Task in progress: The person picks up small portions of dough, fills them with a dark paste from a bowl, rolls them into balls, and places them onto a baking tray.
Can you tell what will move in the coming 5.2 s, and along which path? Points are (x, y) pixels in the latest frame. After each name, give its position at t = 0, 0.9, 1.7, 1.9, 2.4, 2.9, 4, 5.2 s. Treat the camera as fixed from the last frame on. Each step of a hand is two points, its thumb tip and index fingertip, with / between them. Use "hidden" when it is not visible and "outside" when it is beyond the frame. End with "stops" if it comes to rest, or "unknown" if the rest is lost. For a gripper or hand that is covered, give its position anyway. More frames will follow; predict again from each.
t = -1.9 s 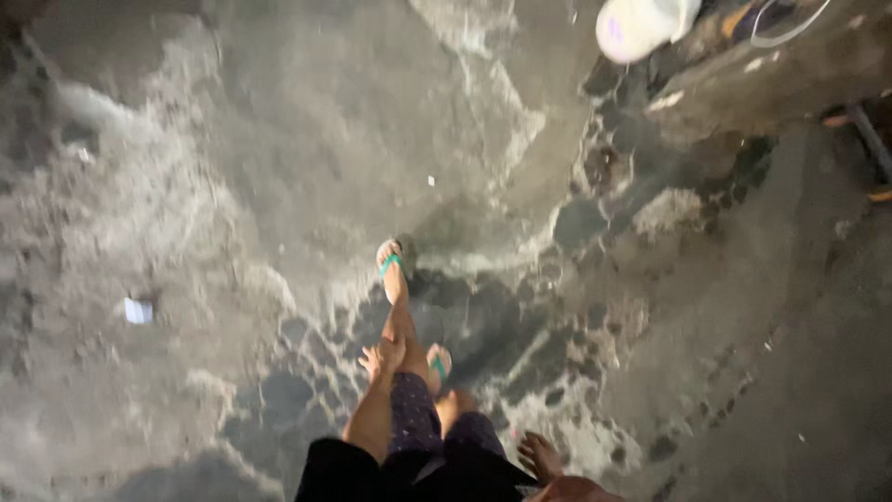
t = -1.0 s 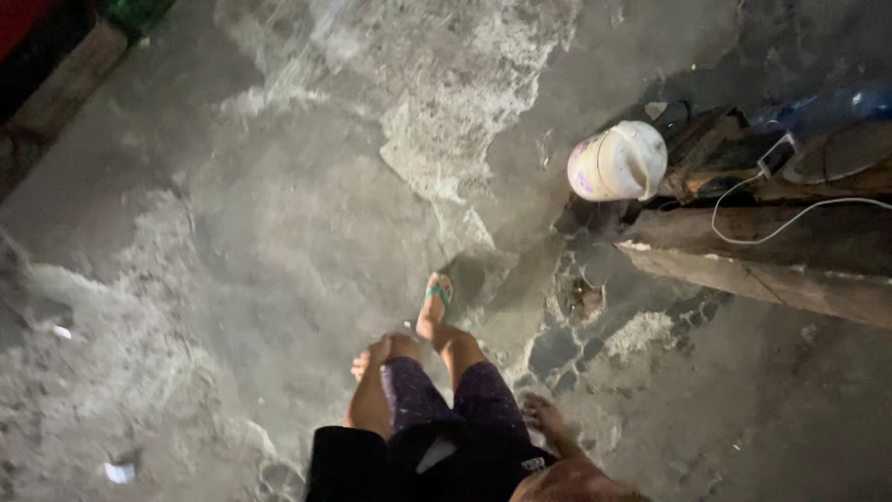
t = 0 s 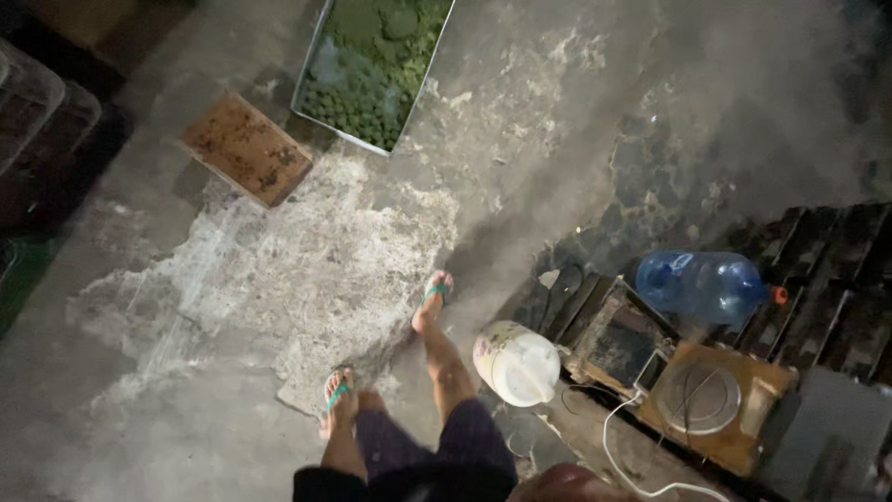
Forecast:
left hand: (368, 369)/(348, 381) (582, 8)/(539, 7) outside outside outside outside outside outside
right hand: (501, 428)/(495, 427) (635, 114)/(625, 124) outside outside outside outside outside outside

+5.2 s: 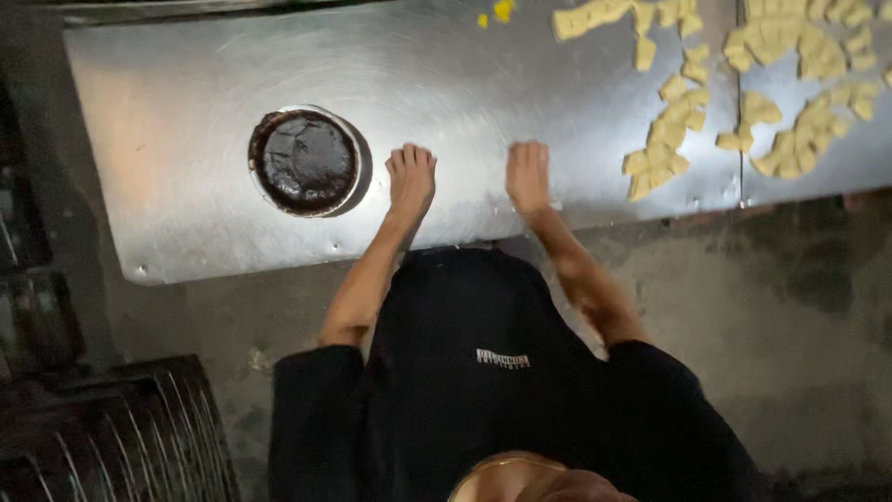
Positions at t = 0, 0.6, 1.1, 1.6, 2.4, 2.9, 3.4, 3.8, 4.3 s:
small yellow dough piece: hidden (523, 198) (525, 131) stops
small yellow dough piece: hidden hidden hidden (625, 69) hidden hidden hidden hidden (412, 192)
small yellow dough piece: hidden hidden hidden (649, 90) (574, 155) hidden hidden hidden (569, 162)
left hand: (434, 164)/(427, 159) (443, 188)/(439, 177) (564, 76)/(564, 59) (664, 64)/(662, 56) (442, 220)/(429, 206) (453, 205)/(444, 197) (420, 201)/(410, 196) (414, 196)/(406, 193) (433, 190)/(418, 183)
right hand: (511, 158)/(512, 153) (528, 199)/(536, 186) (634, 125)/(644, 101) (669, 98)/(685, 72) (577, 164)/(585, 140) (523, 197)/(525, 187) (551, 179)/(553, 175) (571, 168)/(575, 161) (574, 169)/(583, 153)

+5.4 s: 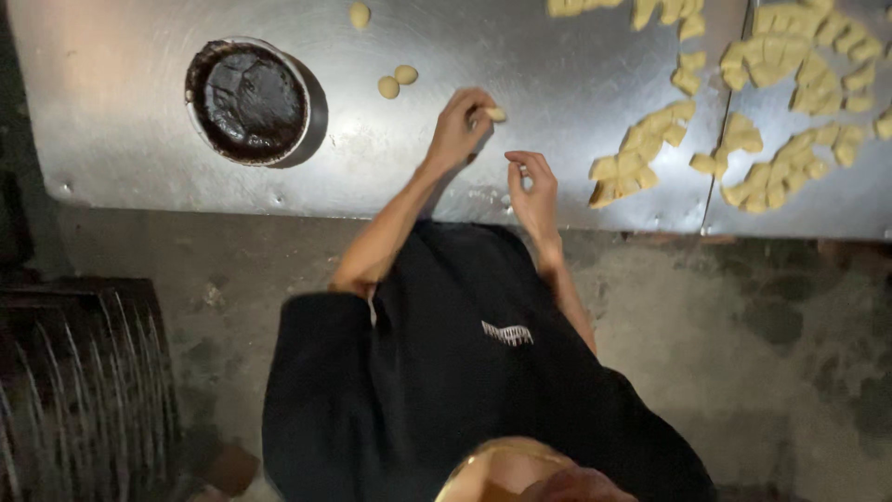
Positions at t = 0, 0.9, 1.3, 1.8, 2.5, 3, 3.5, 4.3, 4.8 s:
small yellow dough piece: (389, 86) (389, 86) (389, 86) (389, 86) (389, 86) (389, 86) (389, 86) (364, 138) (347, 172)
small yellow dough piece: (495, 114) (347, 177) (253, 132) (302, 139) (450, 179) (449, 183) (445, 128) (475, 128) (492, 128)
left hand: (485, 117)/(489, 106) (331, 200)/(326, 189) (254, 180)/(252, 163) (238, 155)/(222, 127) (426, 210)/(426, 174) (447, 200)/(446, 174) (355, 151)/(344, 122) (418, 72)/(424, 60) (338, 185)/(337, 164)
right hand: (514, 167)/(510, 157) (329, 177)/(325, 166) (244, 137)/(226, 134) (273, 125)/(268, 123) (432, 192)/(427, 175) (456, 198)/(459, 181) (459, 162)/(451, 153) (457, 145)/(456, 139) (478, 136)/(486, 120)

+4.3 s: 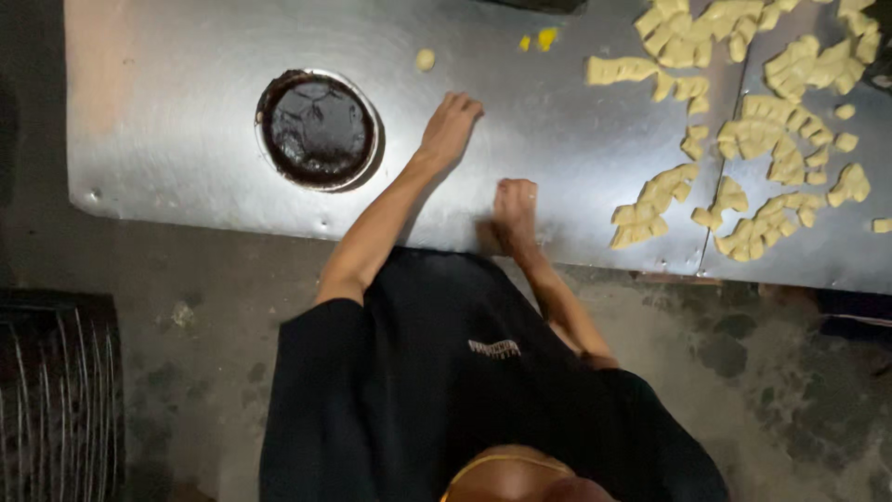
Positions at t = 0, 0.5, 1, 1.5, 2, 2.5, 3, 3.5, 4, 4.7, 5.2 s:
small yellow dough piece: (417, 169) (401, 200) (430, 219) (345, 155) (359, 154) (442, 192) (500, 226) (513, 170) hidden hidden (518, 155)
small yellow dough piece: (520, 172) (532, 173) (512, 138) (512, 138) (512, 138) (512, 138) (512, 138) (512, 138) (512, 138) (516, 141) (503, 148)
small yellow dough piece: (449, 122) (449, 122) (449, 122) (449, 122) (449, 122) (449, 122) (449, 122) (449, 122) (449, 122) (449, 122) (455, 153)
left hand: (475, 118)/(482, 108) (402, 214)/(398, 194) (426, 235)/(417, 223) (338, 208)/(334, 192) (300, 200)/(270, 192) (399, 196)/(406, 169) (495, 237)/(489, 210) (486, 200)/(481, 172) (428, 151)/(427, 134) (506, 159)/(522, 149) (472, 130)/(474, 114)
right hand: (501, 185)/(501, 180) (526, 180)/(536, 167) (437, 230)/(427, 217) (344, 167)/(334, 161) (343, 154)/(340, 154) (450, 214)/(448, 182) (520, 231)/(516, 226) (517, 183)/(512, 175) (485, 180)/(486, 173) (516, 188)/(527, 181) (518, 177)/(529, 157)

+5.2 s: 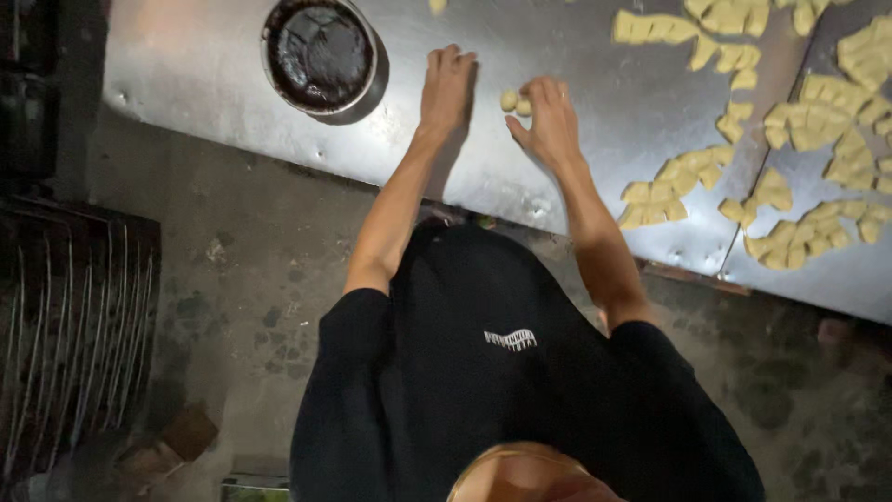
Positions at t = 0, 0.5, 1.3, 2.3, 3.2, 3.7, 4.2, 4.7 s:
small yellow dough piece: (438, 4) (438, 4) (438, 4) (438, 4) (438, 4) (438, 4) (462, 9) (444, 133)
small yellow dough piece: (452, 95) (455, 126) (331, 84) (473, 158) (529, 158) hidden hidden hidden
left hand: (475, 69)/(476, 50) (438, 130)/(438, 116) (300, 121)/(310, 109) (461, 171)/(465, 137) (456, 140)/(458, 125) (436, 32)/(445, 22) (458, 14)/outside (426, 133)/(434, 124)
right hand: (514, 121)/(525, 96) (448, 135)/(447, 116) (327, 85)/(310, 81) (481, 173)/(480, 159) (532, 158)/(538, 146) (520, 146)/(522, 140) (540, 140)/(546, 137) (489, 134)/(500, 107)

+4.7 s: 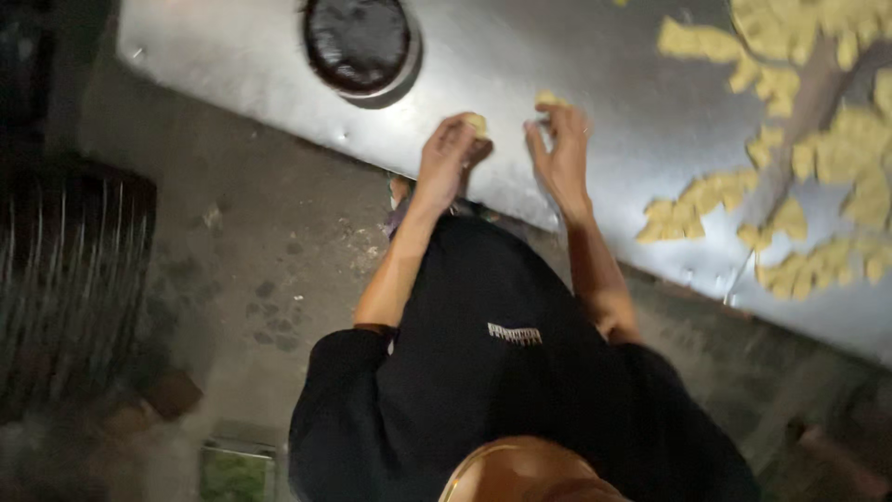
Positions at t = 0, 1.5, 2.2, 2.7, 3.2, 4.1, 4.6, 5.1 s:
small yellow dough piece: (475, 125) (414, 93) (565, 164) (484, 88) (490, 102) (499, 123) (543, 108) (532, 119)
left hand: (459, 126)/(467, 116) (391, 79)/(387, 52) (549, 154)/(561, 135) (462, 117)/(463, 87) (373, 82)/(375, 62) (508, 134)/(508, 98) (538, 117)/(547, 85) (534, 132)/(550, 93)
right hand: (524, 133)/(539, 107) (419, 74)/(411, 71) (574, 166)/(579, 159) (483, 103)/(480, 94) (446, 121)/(447, 115) (562, 147)/(566, 143) (556, 119)/(576, 103) (542, 125)/(548, 98)

